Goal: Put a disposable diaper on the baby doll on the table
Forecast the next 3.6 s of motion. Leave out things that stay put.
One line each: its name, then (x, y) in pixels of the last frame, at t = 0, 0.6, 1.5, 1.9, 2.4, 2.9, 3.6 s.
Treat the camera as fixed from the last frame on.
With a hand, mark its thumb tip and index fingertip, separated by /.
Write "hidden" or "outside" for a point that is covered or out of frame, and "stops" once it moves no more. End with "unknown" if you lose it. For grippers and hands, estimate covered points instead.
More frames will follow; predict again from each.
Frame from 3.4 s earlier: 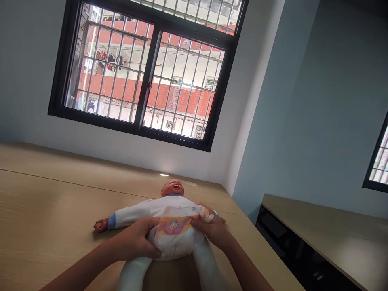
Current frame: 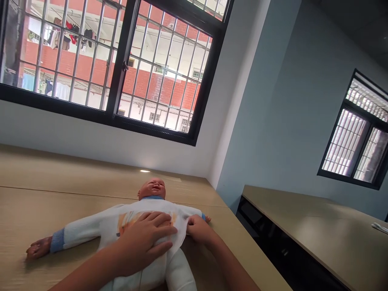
white printed disposable diaper: (143, 247) (142, 245) (142, 243) (143, 238) (142, 241) (146, 237) (151, 244)
left hand: (170, 241)/(178, 235) (170, 244)/(179, 230) (175, 248)/(173, 255) (178, 240)/(174, 248) (178, 238)/(171, 247) (178, 255)/(178, 256) (130, 199)/(125, 208)
right hand: (181, 230)/(187, 235) (193, 233)/(199, 233) (193, 231)/(199, 231) (194, 232)/(199, 233) (183, 224)/(186, 225) (171, 226)/(176, 227) (172, 221)/(171, 223)

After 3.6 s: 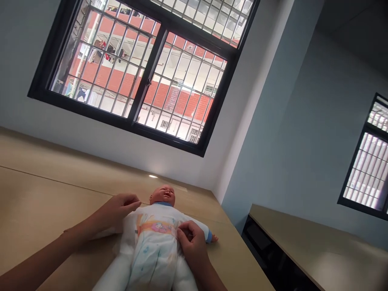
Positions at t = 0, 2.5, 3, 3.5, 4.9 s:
left hand: (141, 202)/(136, 210) (130, 227)/(126, 225) (129, 227)/(124, 223) (121, 234)/(120, 225) (132, 254)/(126, 249)
right hand: (177, 229)/(176, 232) (138, 221)/(144, 226) (148, 209)/(157, 211) (141, 225)/(144, 226) (138, 221)/(142, 220)

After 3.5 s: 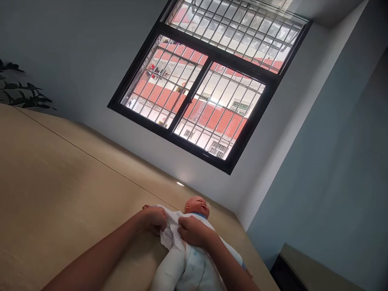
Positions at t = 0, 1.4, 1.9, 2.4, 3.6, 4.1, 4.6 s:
white printed disposable diaper: (193, 257) (198, 264) (196, 264) (196, 265) (196, 264) (199, 264) (194, 263)
left hand: (165, 232)/(164, 223) (177, 253)/(172, 247) (171, 240)/(167, 239) (172, 238)/(167, 229) (185, 234)/(182, 233) (191, 230)/(185, 231) (195, 239)/(194, 236)
right hand: (182, 230)/(185, 231) (178, 224)/(181, 225) (177, 237)/(179, 220) unknown

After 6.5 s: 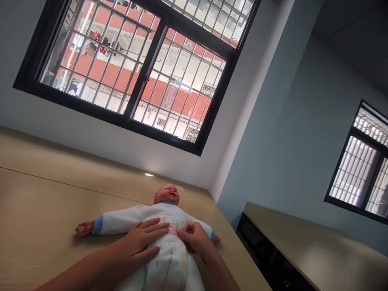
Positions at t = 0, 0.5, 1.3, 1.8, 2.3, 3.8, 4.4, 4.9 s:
left hand: (160, 249)/(172, 230) (162, 247)/(176, 234) (156, 247)/(147, 257) (151, 260)/(139, 260) (146, 236)/(148, 238) (143, 236)/(148, 239) (145, 226)/(146, 235) (143, 231)/(147, 239)

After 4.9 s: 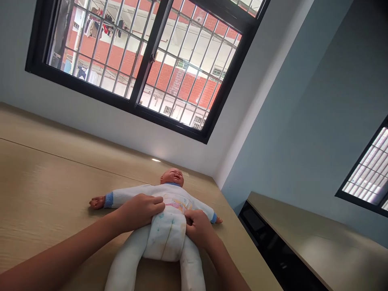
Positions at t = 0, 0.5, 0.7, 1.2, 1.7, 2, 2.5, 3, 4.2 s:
left hand: (149, 208)/(153, 215) (151, 204)/(151, 207) (158, 204)/(158, 207) (158, 220)/(166, 210) (159, 221)/(167, 210) (164, 219)/(175, 208) (167, 215)/(169, 207) (165, 214)/(168, 201) (154, 203)/(145, 213)
right hand: (182, 224)/(191, 228) (189, 213)/(195, 219) (186, 209)/(187, 215) (184, 212)/(183, 209) (185, 213)/(182, 206) (185, 213)/(176, 206) (185, 213)/(180, 209) stops

